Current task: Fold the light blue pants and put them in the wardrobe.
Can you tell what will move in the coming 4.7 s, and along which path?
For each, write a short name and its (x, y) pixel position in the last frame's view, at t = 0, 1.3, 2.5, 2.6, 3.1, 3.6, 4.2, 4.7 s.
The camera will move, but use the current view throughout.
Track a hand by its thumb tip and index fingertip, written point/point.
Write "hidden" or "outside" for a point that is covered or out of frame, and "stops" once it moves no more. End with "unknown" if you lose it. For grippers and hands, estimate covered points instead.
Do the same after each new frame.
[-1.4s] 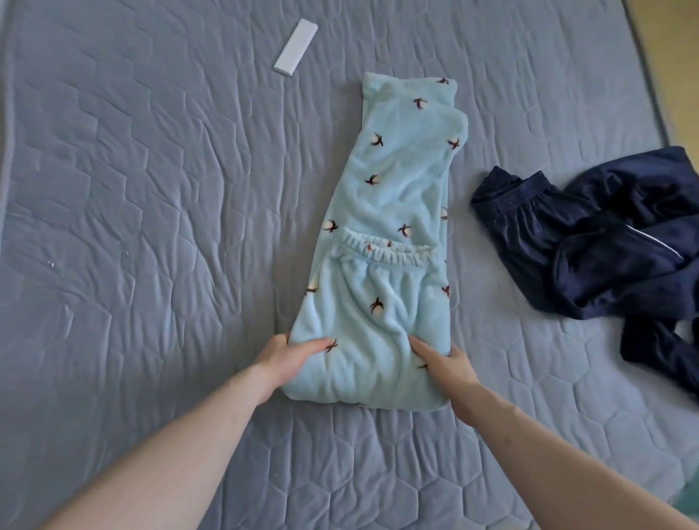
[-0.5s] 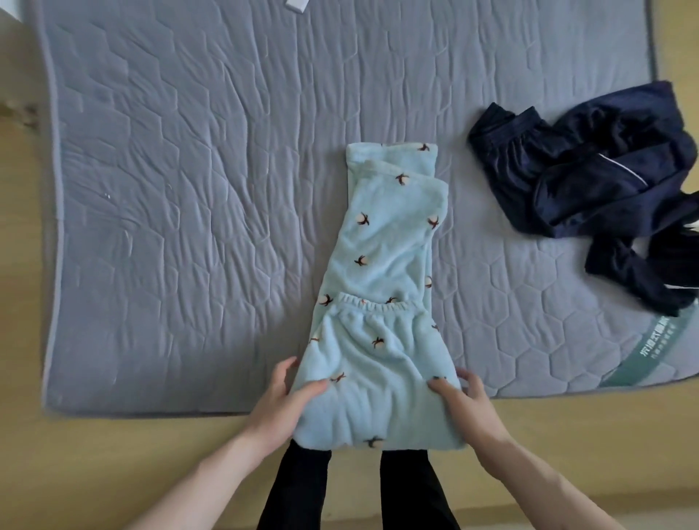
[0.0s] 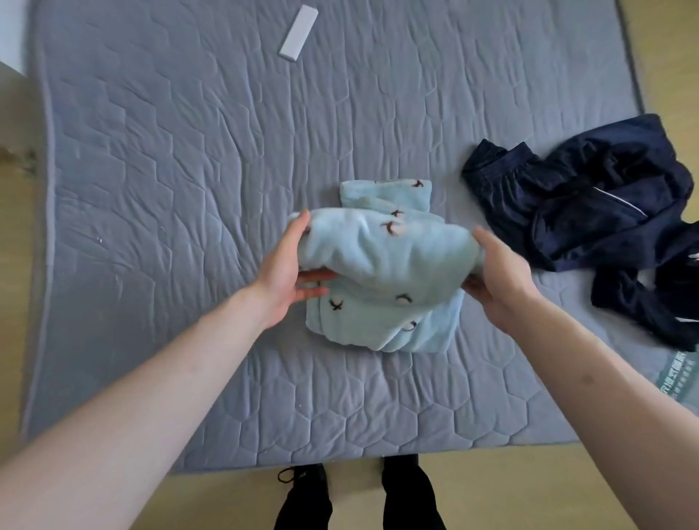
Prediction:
light blue patterned fleece pants: (384, 268) (409, 291) hidden hidden hidden hidden hidden hidden
left hand: (310, 210)/(331, 235) (379, 256)/(365, 267) unknown
right hand: (469, 229)/(459, 238) (482, 273)/(489, 274) unknown

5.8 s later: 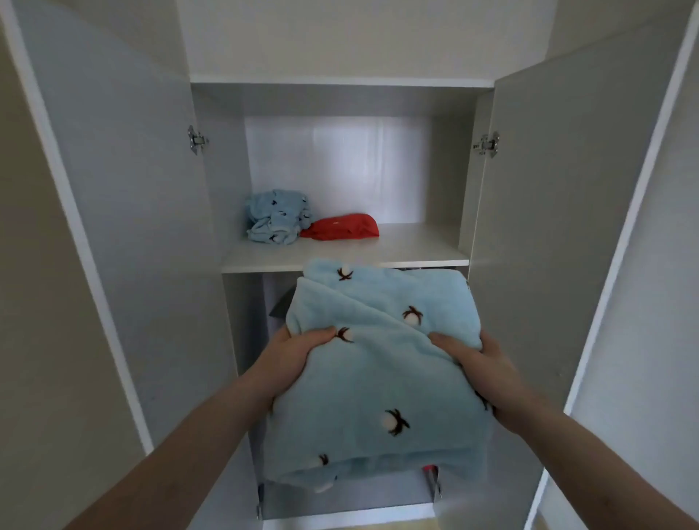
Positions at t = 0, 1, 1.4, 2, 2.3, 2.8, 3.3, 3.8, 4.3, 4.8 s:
light blue patterned fleece pants: (379, 372) (389, 237) (403, 233) (415, 223) (412, 219) (405, 215) (402, 215) (402, 215) (402, 215) hidden
left hand: (334, 329)/(331, 320) (370, 214)/(368, 221) (390, 211)/(380, 221) (385, 210)/(378, 216) (362, 235)/(353, 227) (362, 234)/(352, 226) (362, 232)/(352, 225) (359, 232)/(354, 224) (393, 261)/(403, 239) (598, 525)/(643, 496)
right hand: (432, 334)/(438, 324) (409, 217)/(421, 218) (411, 214)/(429, 205) (402, 230)/(414, 218) (407, 229)/(411, 214) (403, 226)/(404, 213) (401, 229)/(409, 214) (390, 242)/(399, 235) (412, 269)/(428, 249) outside

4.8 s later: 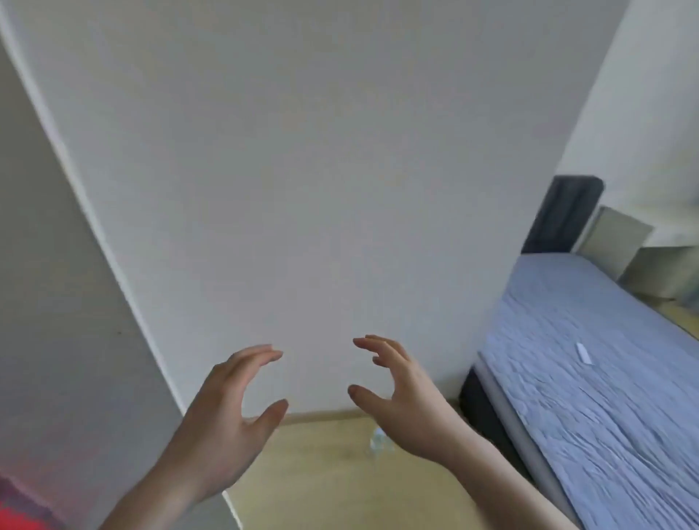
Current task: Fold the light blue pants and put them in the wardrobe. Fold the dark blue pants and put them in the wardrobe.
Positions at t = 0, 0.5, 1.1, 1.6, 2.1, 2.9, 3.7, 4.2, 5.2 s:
left hand: (283, 403)/(282, 355) (584, 406)/(590, 374) outside outside outside outside outside outside outside
right hand: (351, 381)/(355, 335) (678, 434)/(688, 400) outside outside outside outside outside outside outside

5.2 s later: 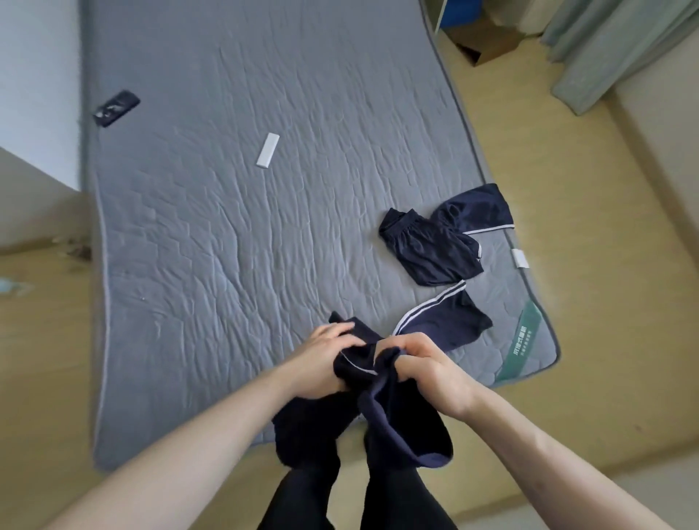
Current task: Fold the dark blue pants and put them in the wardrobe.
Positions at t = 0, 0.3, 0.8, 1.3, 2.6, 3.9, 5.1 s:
dark blue pants with double white stripes: (371, 382) (358, 415) (313, 374) (268, 367) (284, 454) (138, 130) (276, 302)
left hand: (345, 379)/(361, 344) (322, 399)/(289, 397) (201, 398)/(206, 395) (140, 363)/(137, 358) (236, 487)/(228, 393) outside (244, 371)/(243, 370)
right hand: (397, 376)/(400, 373) (436, 393)/(408, 392) (407, 365)/(393, 372) (418, 315)/(426, 301) (270, 412)/(246, 374) outside (338, 343)/(327, 333)

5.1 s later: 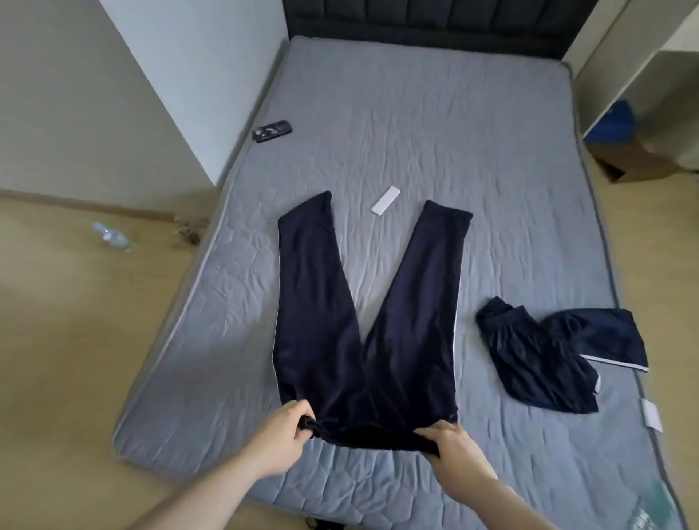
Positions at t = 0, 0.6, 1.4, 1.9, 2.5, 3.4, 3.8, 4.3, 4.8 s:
dark blue pants with double white stripes: (366, 361) (363, 383) (385, 374) (401, 356) (401, 338) (410, 318) (408, 308) (417, 311) (413, 326)
left hand: (309, 426)/(311, 426) (314, 490)/(314, 483) (371, 443)/(369, 406) (416, 491)/(415, 478) (350, 313)/(323, 293) (373, 305)/(319, 288) stops
right hand: (422, 440)/(409, 421) (397, 518)/(388, 493) (417, 470)/(412, 455) (447, 460)/(441, 447) (408, 332)/(419, 320) (406, 297)/(414, 278) (392, 265)/(391, 264) (445, 262)/(453, 266) (435, 313)/(446, 315)

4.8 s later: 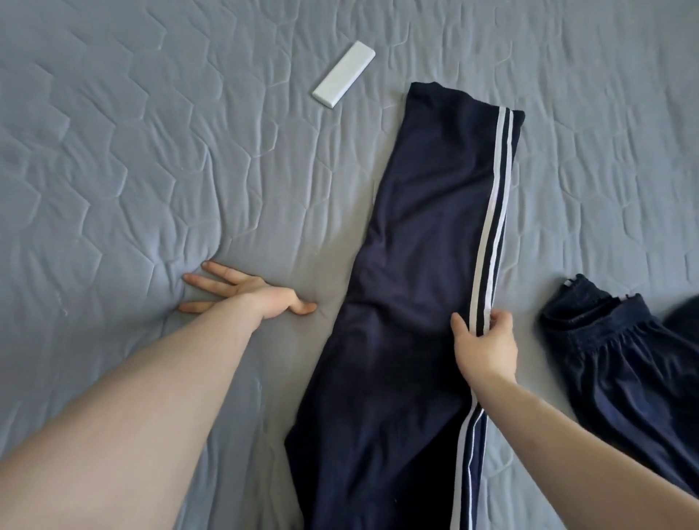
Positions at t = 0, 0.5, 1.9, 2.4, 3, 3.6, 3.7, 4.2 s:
dark blue pants with double white stripes: (410, 339) (397, 385) outside (470, 525) (423, 413) outside outside outside
left hand: (325, 301)/(204, 268) (289, 361)/(222, 306) outside outside outside/(308, 492) outside outside outside
right hand: (457, 313)/(478, 314) (446, 475)/(463, 464) outside outside outside/(513, 508) outside outside outside

